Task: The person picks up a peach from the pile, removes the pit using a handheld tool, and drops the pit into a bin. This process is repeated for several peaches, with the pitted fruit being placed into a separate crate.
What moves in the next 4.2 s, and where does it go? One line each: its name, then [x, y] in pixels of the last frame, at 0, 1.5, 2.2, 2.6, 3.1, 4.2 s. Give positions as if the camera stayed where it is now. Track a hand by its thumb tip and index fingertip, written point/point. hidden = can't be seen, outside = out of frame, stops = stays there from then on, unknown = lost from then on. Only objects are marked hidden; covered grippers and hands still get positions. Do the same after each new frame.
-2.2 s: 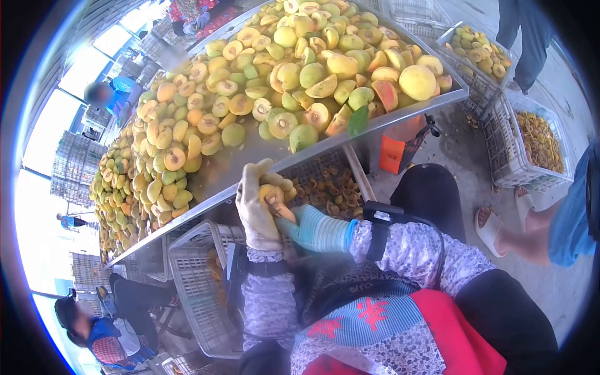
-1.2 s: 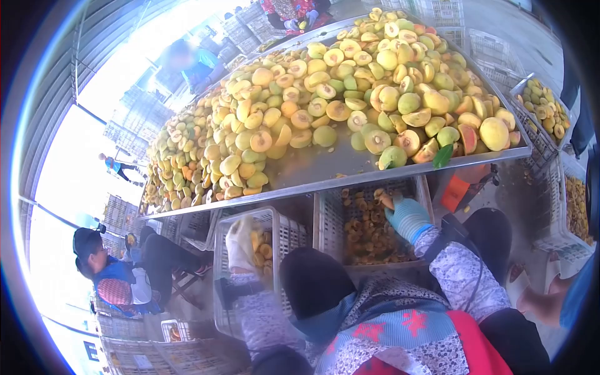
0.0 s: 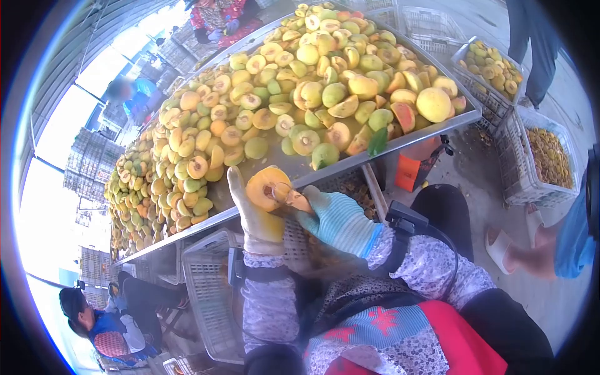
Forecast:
wooden-handled pitting tool: [294, 200] [310, 205] [308, 212] [310, 210] [304, 223] [313, 232]
peach half: [268, 188] [284, 192] [289, 201] [294, 196] [292, 205] [305, 215]
left hand: [229, 174]/[263, 165] [254, 185]/[279, 171] [259, 191]/[275, 176] [265, 184]/[286, 171] [267, 180]/[293, 184] [289, 184]/[318, 204]
right hand: [299, 212]/[306, 199] [308, 216]/[315, 209] [302, 223]/[308, 218] [306, 222]/[308, 214] [302, 238]/[308, 232] [308, 247]/[313, 247]

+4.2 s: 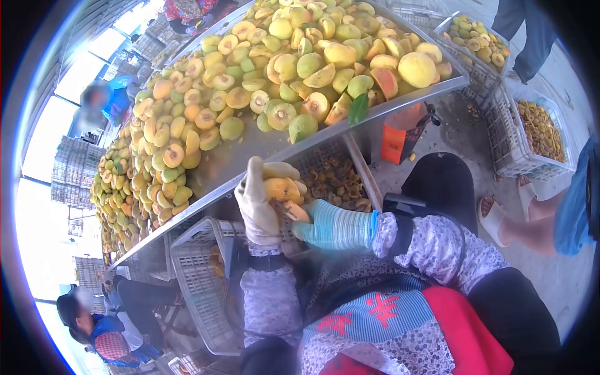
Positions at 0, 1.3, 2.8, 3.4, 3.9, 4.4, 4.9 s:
wooden-handled pitting tool: [294, 211] [296, 211] [294, 220] [295, 209] [295, 201] [284, 195] [275, 200]
peach half: [282, 191] [284, 193] [289, 202] [274, 190] [185, 234] [195, 279] hidden
left hand: [262, 158]/[296, 179] [253, 161]/[286, 171] [254, 170]/[295, 180] [234, 164]/[273, 163] [157, 231]/[174, 213] [179, 271]/[182, 268] [253, 195]/[257, 185]
right hand: [290, 227]/[297, 227] [292, 225]/[299, 228] [295, 239]/[294, 257] [290, 226]/[293, 225] [301, 209]/[308, 203] [279, 210]/[290, 214] [273, 217]/[278, 231]

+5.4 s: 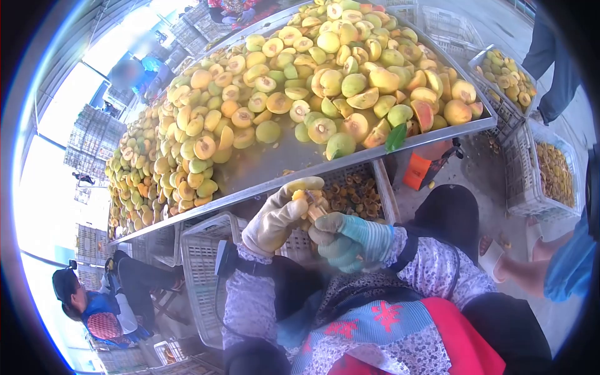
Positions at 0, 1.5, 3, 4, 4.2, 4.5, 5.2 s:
wooden-handled pitting tool: [316, 212] [310, 187] [310, 211] [315, 233] [337, 203] [327, 206] [321, 177]
peach half: [268, 132] [287, 173] [299, 196] [279, 202] [219, 240] hidden hidden
left hand: [303, 199]/[316, 191] [259, 150]/[292, 148] [264, 175]/[300, 172] [254, 170]/[276, 186] [208, 219]/[219, 223] [211, 165]/[200, 157] [295, 164]/[301, 150]
right hand: [320, 220]/[333, 236] [312, 200]/[313, 181] [307, 224]/[310, 213] [314, 244]/[321, 244] [338, 213]/[344, 205] [329, 213]/[336, 201] [318, 189]/[316, 176]

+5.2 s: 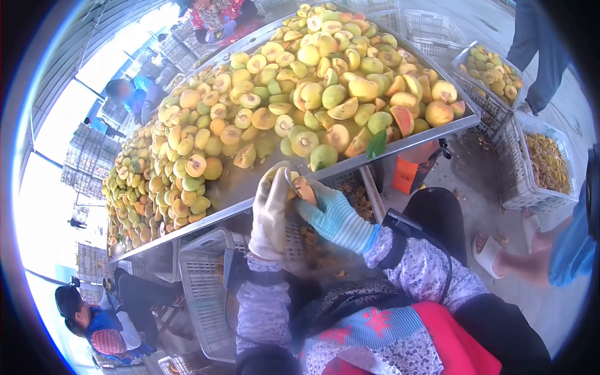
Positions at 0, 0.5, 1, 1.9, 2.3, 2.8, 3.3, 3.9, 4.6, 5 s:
wooden-handled pitting tool: [303, 189] [302, 207] [304, 217] [300, 230] [302, 210] [307, 214] [301, 215] [291, 192] [295, 207] [294, 216]
peach half: [287, 184] [286, 195] [290, 206] [286, 205] [287, 211] [208, 259] hidden hidden hidden hidden
peach half: [195, 165] [195, 165] [195, 165] [195, 165] [195, 165] [195, 165] [196, 165] [265, 185] [276, 200] [279, 208]
left hand: [276, 178]/[283, 165] [255, 183]/[286, 171] [268, 181]/[295, 180] [262, 185]/[285, 183] [274, 201]/[282, 190] [194, 253]/[197, 246] [203, 169]/[177, 157] [248, 174]/[254, 170] [245, 182]/[269, 175] [253, 188]/[272, 187]
right hand: [300, 201]/[299, 188] [297, 215]/[304, 212] [298, 225]/[302, 224] [305, 251]/[305, 261] [297, 218]/[297, 204] [304, 228]/[306, 219] [298, 226]/[304, 216] [288, 207]/[296, 190] [292, 218]/[303, 209] [295, 229]/[299, 219]

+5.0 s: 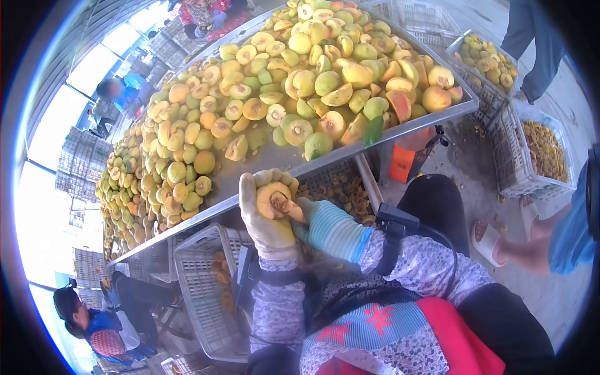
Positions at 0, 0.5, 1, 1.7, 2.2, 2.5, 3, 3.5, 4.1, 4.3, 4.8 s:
wooden-handled pitting tool: [290, 208] [291, 211] [297, 214] [297, 232] [299, 226] [305, 204] [280, 217] [283, 228] [314, 201] [318, 198] [305, 172]
peach half: [273, 200] [274, 201] [281, 203] [288, 213] [287, 206] [231, 216] [259, 210] [265, 210] hidden hidden hidden
peach half: [204, 162] [204, 162] [204, 162] [204, 162] [204, 162] [204, 162] [204, 162] [204, 162] [204, 162] [204, 162] [252, 150]
left hand: [244, 179]/[264, 177] [243, 181]/[265, 180] [256, 179]/[284, 180] [258, 178]/[288, 195] [261, 173]/[277, 187] [204, 201]/[218, 202] [219, 199]/[247, 188] [233, 202]/[251, 193] [207, 281]/[208, 275] [219, 162]/[208, 167] [245, 136]/[235, 131]
right hand: [290, 221]/[295, 211] [289, 225]/[296, 214] [292, 229]/[294, 219] [301, 253]/[302, 261] [302, 242]/[302, 239] [300, 219]/[305, 216] [279, 232]/[277, 210] [292, 222]/[289, 216] [318, 212]/[322, 201] [318, 209]/[325, 198] [301, 190]/[308, 175]

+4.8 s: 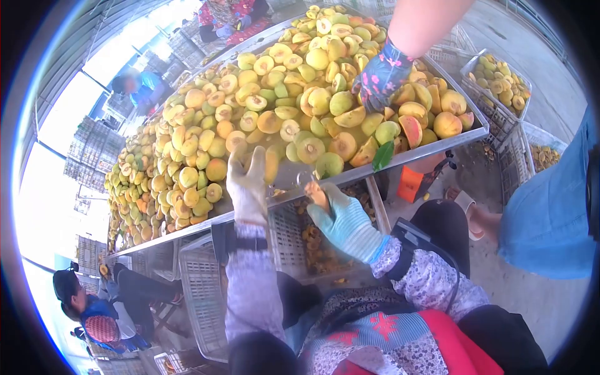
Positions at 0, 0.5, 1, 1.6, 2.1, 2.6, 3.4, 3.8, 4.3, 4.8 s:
wooden-handled pitting tool: [315, 193] [304, 202] [292, 214] [293, 228] [340, 203] [334, 199] [323, 192] [300, 191] [290, 210] [290, 222]
peach half: [265, 165] [274, 206] [272, 209] [278, 217] [334, 117] [431, 109] stops
peach half: hidden hidden hidden hidden hidden hidden [267, 164] [274, 203] [271, 206] [275, 210]
left hand: [259, 153]/[249, 146] [250, 202]/[255, 182] [238, 203]/[261, 183] [244, 208]/[268, 199] [370, 113]/[360, 104] [430, 103]/[422, 75] [274, 156]/[263, 146] [239, 192]/[260, 170] [227, 192]/[259, 178] [241, 192]/[268, 188]
right hand: [310, 210]/[317, 195] [302, 215]/[312, 197] [292, 225]/[302, 213] [287, 236]/[295, 233] [333, 211]/[338, 212] [329, 219]/[333, 211] [311, 203]/[318, 196] [290, 203]/[294, 188] [289, 221]/[302, 210] [282, 228]/[289, 227]

